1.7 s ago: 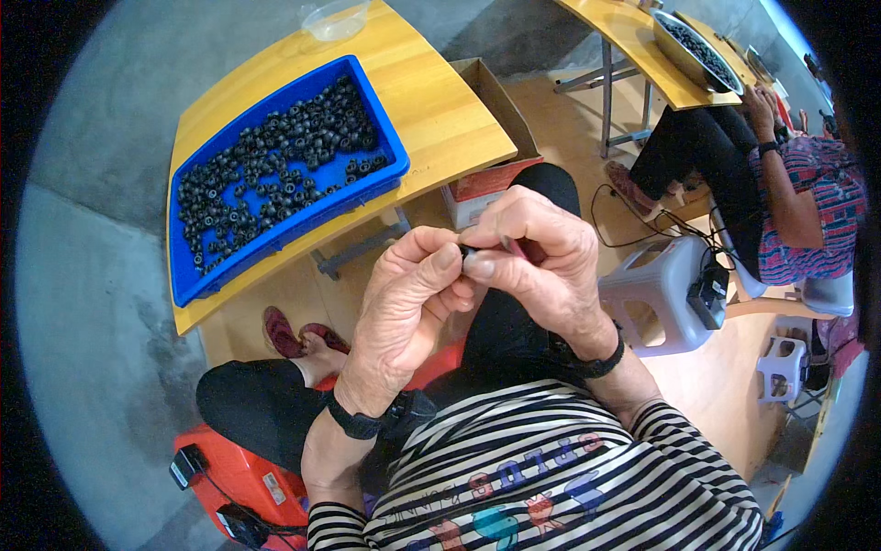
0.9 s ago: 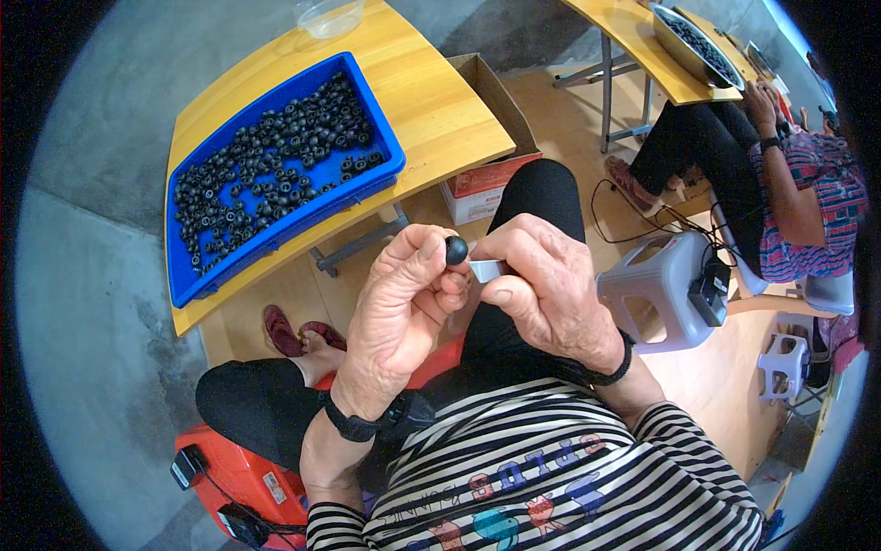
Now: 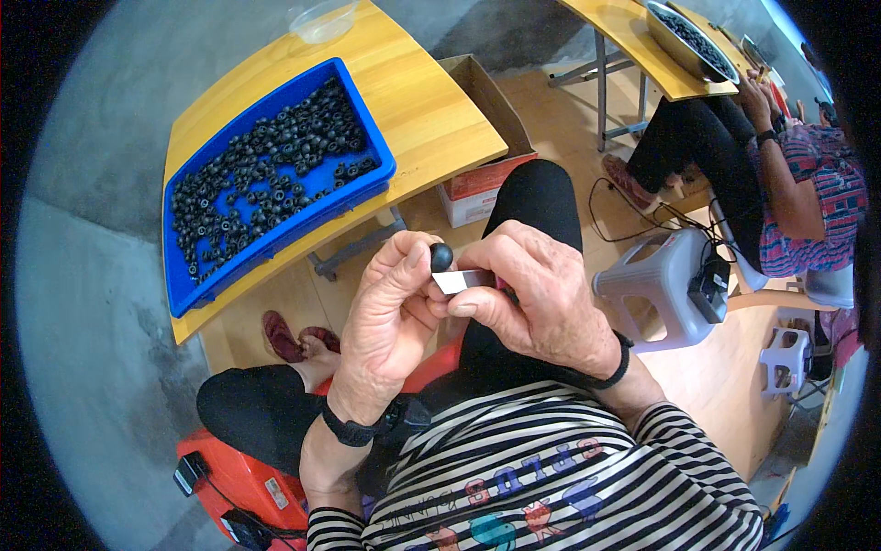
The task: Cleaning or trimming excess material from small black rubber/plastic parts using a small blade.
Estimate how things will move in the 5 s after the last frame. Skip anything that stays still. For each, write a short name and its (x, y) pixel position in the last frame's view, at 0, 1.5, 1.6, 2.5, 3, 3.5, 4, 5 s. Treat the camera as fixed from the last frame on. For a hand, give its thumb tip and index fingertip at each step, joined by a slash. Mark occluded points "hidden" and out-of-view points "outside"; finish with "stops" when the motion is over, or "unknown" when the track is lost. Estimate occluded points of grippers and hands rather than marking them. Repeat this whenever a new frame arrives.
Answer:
small knife with pink handle: (474, 280) (470, 279) (469, 285) (475, 270) (471, 266) (516, 252) (521, 251) (534, 352)
small round black rubber part: (439, 256) (444, 258) (441, 259) (447, 259) (450, 259) (459, 268) (475, 288) (484, 341)
right hand: (452, 310)/(473, 266) (458, 302)/(484, 274) (457, 307)/(481, 276) (463, 296)/(484, 268) (461, 284)/(479, 267) (479, 270)/(486, 250) (483, 275)/(486, 264) (527, 395)/(532, 328)

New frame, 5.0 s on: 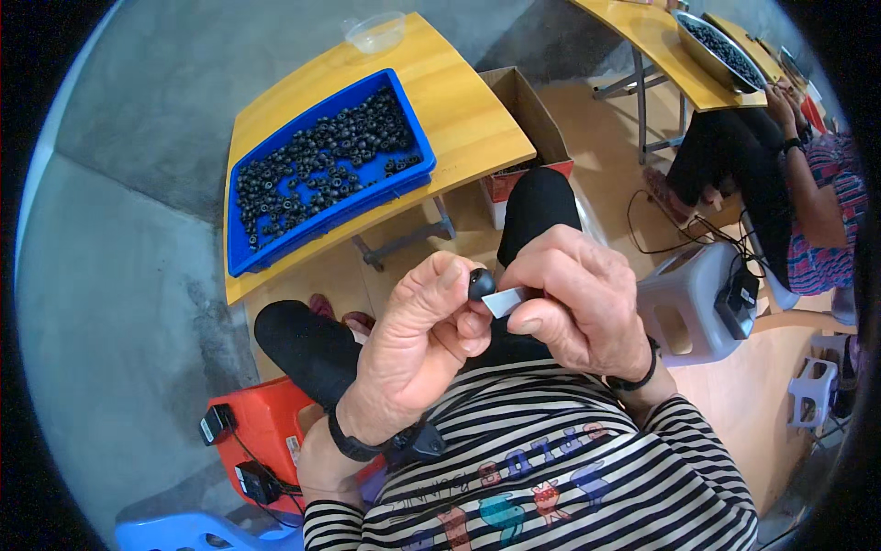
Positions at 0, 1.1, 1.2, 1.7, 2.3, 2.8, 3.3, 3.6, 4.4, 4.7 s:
small knife with pink handle: (518, 296) (500, 292) (499, 290) (537, 274) (535, 253) (546, 258) (553, 259) (538, 266) (581, 147) (564, 113)
small round black rubber part: (479, 284) (474, 288) (474, 287) (486, 290) (478, 288) (484, 286) (487, 280) (488, 262) (542, 148) (537, 118)
left hand: (441, 267)/(458, 271) (441, 275)/(454, 276) (442, 275)/(454, 279) (448, 274)/(457, 285) (447, 271)/(458, 283) (456, 276)/(462, 279) (465, 279)/(466, 268) (468, 257)/(470, 254) (382, 167)/(378, 161) (391, 180)/(385, 167)
right hand: (507, 328)/(520, 280) (493, 314)/(511, 284) (494, 302)/(513, 279) (491, 309)/(498, 269) (487, 272)/(484, 267) (494, 267)/(486, 268) (500, 275)/(492, 255) (491, 278)/(492, 248) (551, 146)/(543, 139) (545, 114)/(539, 111)

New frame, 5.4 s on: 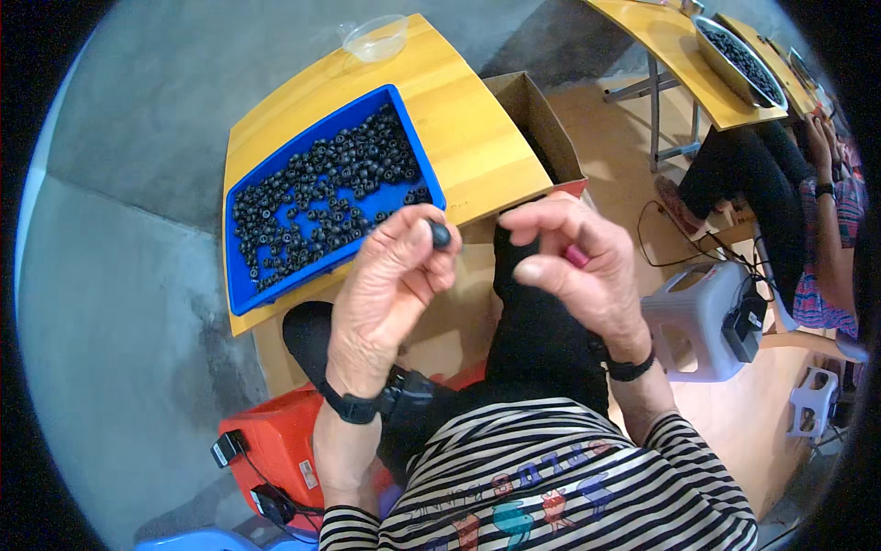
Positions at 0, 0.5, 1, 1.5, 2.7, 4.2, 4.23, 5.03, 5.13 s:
small knife with pink handle: (573, 253) (546, 361) (510, 378) (535, 379) (494, 408) (502, 402) (501, 403) (515, 339) (581, 285)
small round black rubber part: (438, 234) (461, 378) (448, 366) (462, 403) (442, 446) (432, 419) (433, 420) (476, 351) (528, 298)
left hand: (411, 225)/(434, 215) (433, 371)/(450, 343) (420, 352)/(432, 343) (431, 394)/(445, 379) (403, 433)/(439, 413) (398, 413)/(419, 403) (398, 412)/(418, 402) (448, 352)/(456, 355) (419, 307)/(427, 311)
right hand: (523, 264)/(519, 223) (467, 377)/(463, 351) (445, 392)/(437, 355) (463, 399)/(458, 389) (441, 440)/(449, 432) (442, 422)/(427, 405) (441, 424)/(427, 406) (488, 348)/(479, 334) (545, 290)/(529, 286)

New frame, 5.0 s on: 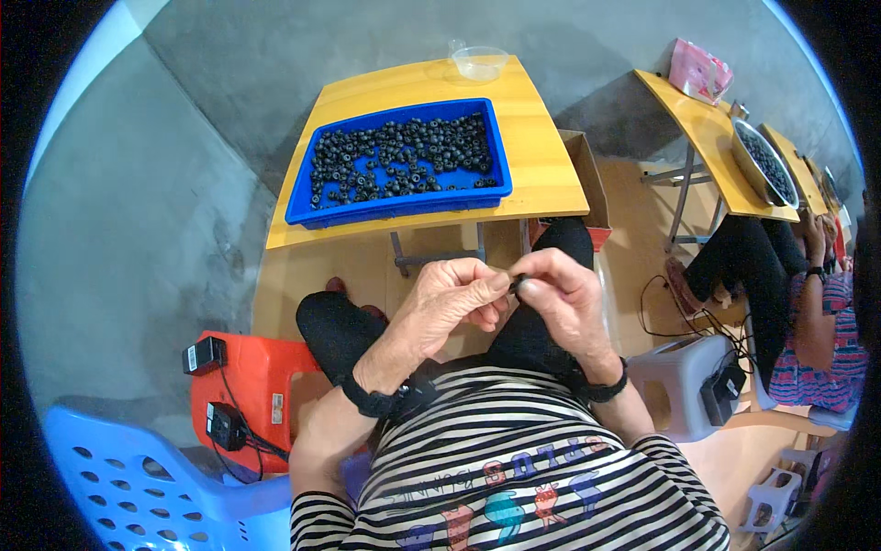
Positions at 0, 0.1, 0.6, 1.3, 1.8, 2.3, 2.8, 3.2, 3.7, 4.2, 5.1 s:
small knife with pink handle: (551, 281) (602, 265) (632, 217) (641, 220) (548, 251) (563, 260) (570, 265) (527, 288) (522, 287) (518, 282) (546, 274)
small round black rubber part: (518, 284) (559, 267) (611, 219) hidden hidden hidden hidden hidden hidden hidden hidden
small round black rubber part: hidden hidden hidden hidden (486, 239) (496, 263) (497, 259) (501, 267) stops
left hand: (497, 276)/(499, 286) (481, 241)/(482, 250) (422, 182)/(413, 175) (423, 165)/(421, 166) (461, 221)/(479, 226) (475, 254)/(490, 250) (473, 254)/(491, 246) (480, 260)/(496, 250) (483, 264)/(498, 253) (480, 265)/(496, 255) (480, 269)/(493, 259)
right hand: (527, 283)/(523, 272) (575, 262)/(563, 259) (617, 216)/(611, 216) (621, 214)/(610, 208) (494, 256)/(499, 221) (502, 266)/(501, 244) (536, 282)/(538, 241) (515, 305)/(532, 282) (506, 305)/(528, 285) (505, 295)/(528, 288) (501, 288)/(507, 255)

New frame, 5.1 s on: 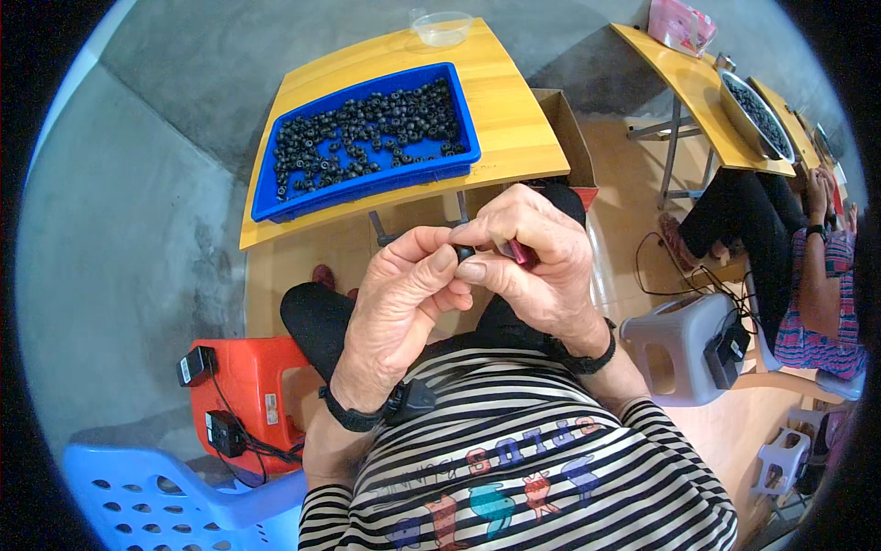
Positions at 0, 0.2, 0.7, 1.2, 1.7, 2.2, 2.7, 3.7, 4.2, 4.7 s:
small knife with pink handle: (515, 251) (514, 249) (509, 263) (481, 275) (479, 274) (479, 269) (522, 258) (500, 271) (514, 260) (493, 276)
small round black rubber part: (464, 253) (458, 259) (457, 258) (457, 259) (459, 260) (460, 262) (467, 269) (454, 268) (465, 272) (456, 271)
left hand: (439, 252)/(453, 239) (439, 251)/(453, 242) (429, 250)/(449, 243) (432, 251)/(451, 246) (432, 251)/(452, 248) (434, 256)/(455, 253) (443, 257)/(460, 252) (429, 248)/(459, 258) (445, 262)/(463, 261) (432, 260)/(454, 256)
right hand: (465, 272)/(467, 234) (464, 256)/(470, 243) (482, 304)/(497, 254) (462, 302)/(487, 272) (461, 299)/(488, 273) (465, 288)/(492, 273) (476, 288)/(486, 244) (463, 275)/(464, 255) (474, 261)/(476, 251) (484, 295)/(493, 273)

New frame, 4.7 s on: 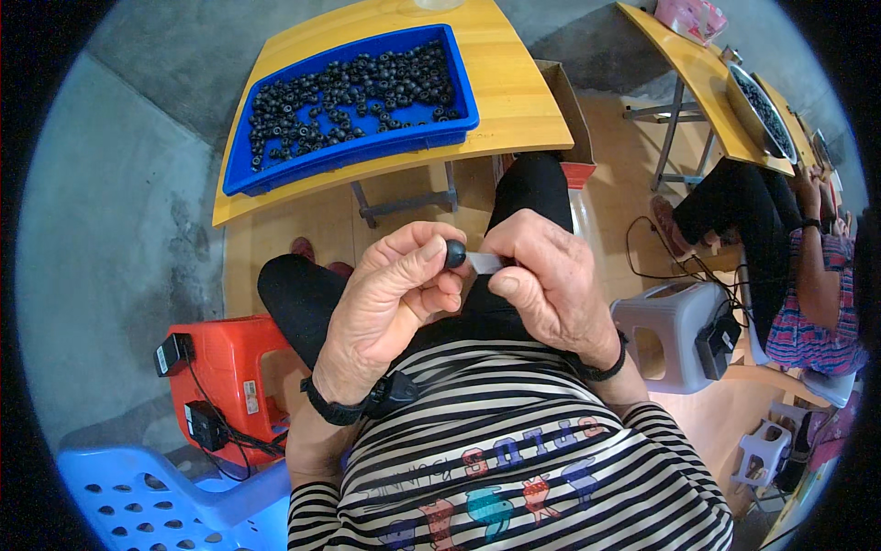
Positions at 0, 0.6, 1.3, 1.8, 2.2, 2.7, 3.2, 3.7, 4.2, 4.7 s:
small knife with pink handle: (498, 262) (478, 272) (474, 267) (469, 252) (514, 246) (515, 253) (508, 271) (484, 272) (484, 270) (481, 262)
small round black rubber part: (454, 253) (455, 256) (456, 252) (451, 251) (455, 256) (467, 273) (466, 252) stops
left hand: (426, 240)/(451, 235) (431, 243)/(450, 239) (431, 237)/(452, 237) (429, 242)/(447, 242) (431, 242)/(446, 241) (448, 256)/(459, 254) (446, 236)/(459, 240) (444, 236)/(461, 238) unknown
right hand: (489, 284)/(497, 257) (463, 297)/(486, 268) (460, 289)/(485, 265) (467, 259)/(489, 251) (470, 274)/(483, 232) (470, 259)/(482, 258) (486, 301)/(498, 258) (471, 292)/(492, 264) (469, 287)/(492, 263) (471, 277)/(489, 260)

